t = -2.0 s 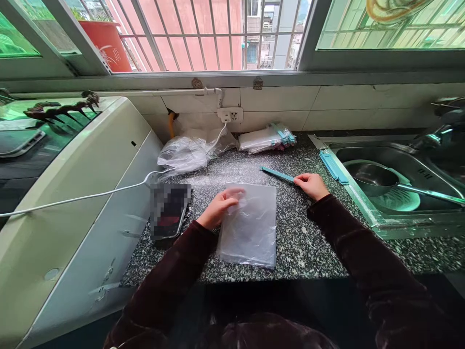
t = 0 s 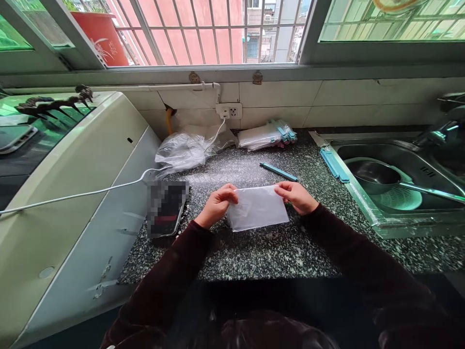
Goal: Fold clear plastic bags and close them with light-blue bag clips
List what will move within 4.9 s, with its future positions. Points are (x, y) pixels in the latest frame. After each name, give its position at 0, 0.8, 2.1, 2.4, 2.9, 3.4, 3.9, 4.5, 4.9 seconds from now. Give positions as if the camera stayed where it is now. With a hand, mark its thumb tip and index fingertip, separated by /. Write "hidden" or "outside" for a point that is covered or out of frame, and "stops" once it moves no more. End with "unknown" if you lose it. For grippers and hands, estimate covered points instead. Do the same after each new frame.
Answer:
small folded clear plastic bag: (257, 207) (264, 235) (253, 227) (254, 222) (250, 220) (247, 218) (240, 216) (240, 219) (247, 223)
light-blue bag clip: (279, 172) (279, 172) (279, 172) (279, 172) (279, 172) (271, 171) (247, 192) (247, 196) (253, 198)
left hand: (231, 203)/(237, 205) (265, 224)/(259, 229) (253, 200)/(254, 205) (254, 200)/(255, 205) (251, 199)/(249, 203) (247, 198)/(245, 199) (240, 194)/(238, 197) (239, 192)/(238, 200) (247, 194)/(246, 203)
right hand: (273, 189)/(274, 193) (264, 204)/(268, 206) (264, 199)/(268, 204) (265, 196)/(268, 201) (289, 178)/(293, 176) (284, 179)/(286, 180) (265, 200)/(266, 201) (265, 201)/(266, 205) (255, 204)/(257, 196)

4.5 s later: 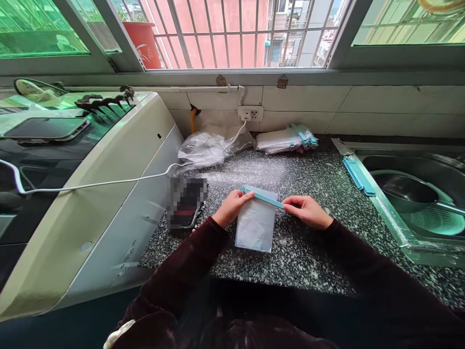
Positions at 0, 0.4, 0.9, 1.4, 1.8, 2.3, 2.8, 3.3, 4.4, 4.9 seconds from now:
small folded clear plastic bag: (256, 220) (263, 225) (259, 223) (260, 224) (262, 225) (262, 223) (260, 222) (258, 219) (252, 212) (250, 209)
light-blue bag clip: (264, 199) (271, 201) (271, 199) (271, 201) (271, 200) (271, 199) (271, 197) (275, 196) (291, 192) (291, 185)
left hand: (257, 194)/(254, 201) (264, 197)/(261, 205) (261, 204)/(261, 201) (258, 192)/(258, 202) (258, 193)/(256, 202) (258, 192)/(255, 202) (257, 191)/(255, 201) (254, 189)/(252, 199) (246, 182)/(246, 191) (242, 178)/(242, 187)
right hand: (281, 206)/(281, 209) (272, 208)/(273, 200) (277, 204)/(276, 202) (277, 205)/(277, 203) (280, 204)/(276, 201) (280, 203)/(276, 200) (282, 201)/(279, 198) (289, 196)/(287, 194) (309, 186)/(308, 185) (315, 181)/(315, 177)

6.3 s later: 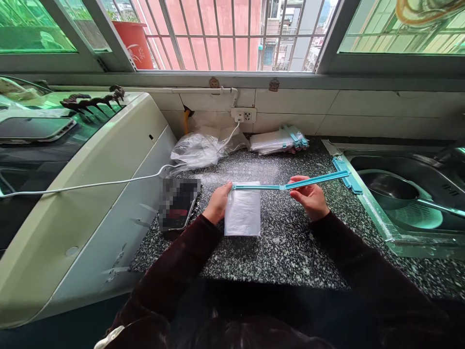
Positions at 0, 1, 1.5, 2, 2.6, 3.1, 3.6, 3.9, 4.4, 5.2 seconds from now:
small folded clear plastic bag: (243, 209) (252, 209) (256, 213) (252, 210) (246, 205) (250, 207) (254, 213) (256, 216) (257, 223) (259, 229)
light-blue bag clip: (283, 187) (302, 184) (288, 193) (281, 197) (273, 190) (275, 194) (276, 200) (278, 202) (268, 198) (262, 202)
left hand: (235, 180)/(235, 189) (248, 194)/(248, 189) (251, 196)/(252, 198) (249, 191)/(250, 194) (240, 187)/(241, 188) (245, 190)/(245, 192) (251, 195)/(248, 201) (255, 198)/(251, 206) (260, 202)/(259, 209) (264, 207)/(258, 215)
right hand: (289, 192)/(291, 180) (294, 185)/(295, 182) (280, 195)/(280, 192) (276, 199)/(276, 196) (288, 195)/(288, 189) (296, 193)/(293, 189) (286, 200)/(285, 198) (283, 202)/(282, 198) (275, 206)/(271, 198) (270, 209)/(263, 201)

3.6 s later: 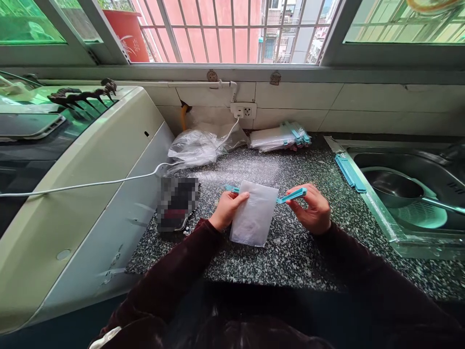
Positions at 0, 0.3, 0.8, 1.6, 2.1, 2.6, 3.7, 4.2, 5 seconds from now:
small folded clear plastic bag: (254, 213) (256, 216) (257, 224) (259, 229) (259, 230) (256, 229) (259, 229) (259, 228) (270, 212)
light-blue bag clip: (278, 200) (279, 202) (268, 198) (262, 202) (261, 202) (261, 205) (263, 205) (264, 205) (274, 192)
left hand: (251, 194)/(248, 201) (255, 197)/(251, 205) (260, 202)/(259, 209) (264, 207)/(258, 215) (266, 207)/(259, 214) (259, 202)/(249, 209) (257, 200)/(253, 207) (256, 199)/(252, 206) (264, 215)/(258, 222)
right hand: (287, 200)/(286, 198) (284, 202)/(283, 198) (276, 206)/(272, 198) (271, 208)/(264, 200) (269, 209)/(260, 202) (270, 208)/(269, 191) (271, 211)/(268, 204) (271, 210)/(273, 212) (281, 196)/(281, 197)

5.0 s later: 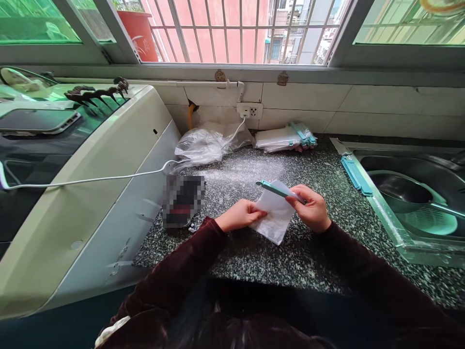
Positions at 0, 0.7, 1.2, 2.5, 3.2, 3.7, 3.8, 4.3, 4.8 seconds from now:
small folded clear plastic bag: (275, 211) (259, 208) (257, 207) (275, 138) (271, 138) stops
light-blue bag clip: (279, 192) (258, 190) (255, 189) (286, 131) (283, 137) stops
large crinkled clear plastic bag: (200, 147) (200, 147) (200, 147) (200, 147) (200, 147) (200, 147) (201, 146) (230, 157) (268, 190)
left hand: (268, 214)/(262, 221) (256, 192)/(256, 189) (254, 189)/(253, 190) (265, 148)/(259, 137) (234, 160)/(233, 153) unknown
right hand: (286, 196)/(286, 198) (269, 212)/(269, 208) (274, 202)/(276, 199) (290, 144)/(292, 145) (259, 145)/(261, 149) (219, 152)/(220, 153) (223, 149)/(224, 152) (271, 160)/(271, 165) (317, 199)/(318, 205)

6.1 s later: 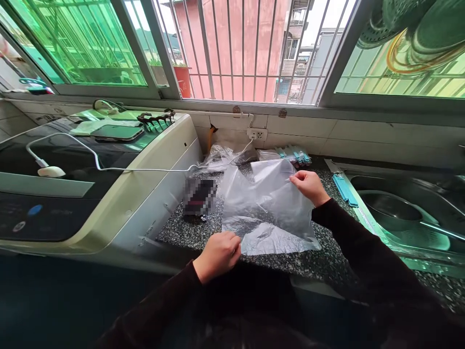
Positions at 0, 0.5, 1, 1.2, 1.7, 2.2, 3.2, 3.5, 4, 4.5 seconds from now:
large crinkled clear plastic bag: (267, 207) (273, 209) (272, 221) (271, 224) (264, 200) (261, 190) (269, 194) (272, 193) (264, 201) (261, 209)
left hand: (238, 243)/(234, 251) (239, 259)/(234, 269) (232, 251)/(225, 266) (228, 250)/(219, 266) (221, 189)/(211, 195) (235, 156)/(230, 156) (241, 210)/(239, 197) (244, 201)/(244, 205) (261, 223)/(264, 221) (251, 228)/(256, 229)
right hand: (290, 178)/(293, 184) (307, 198)/(309, 202) (318, 215)/(310, 210) (321, 222)/(307, 217) (312, 229)/(301, 227) (303, 223)/(302, 227) (310, 216)/(310, 222) (311, 219)/(314, 227) (294, 241)/(294, 246) (302, 213)/(299, 212)

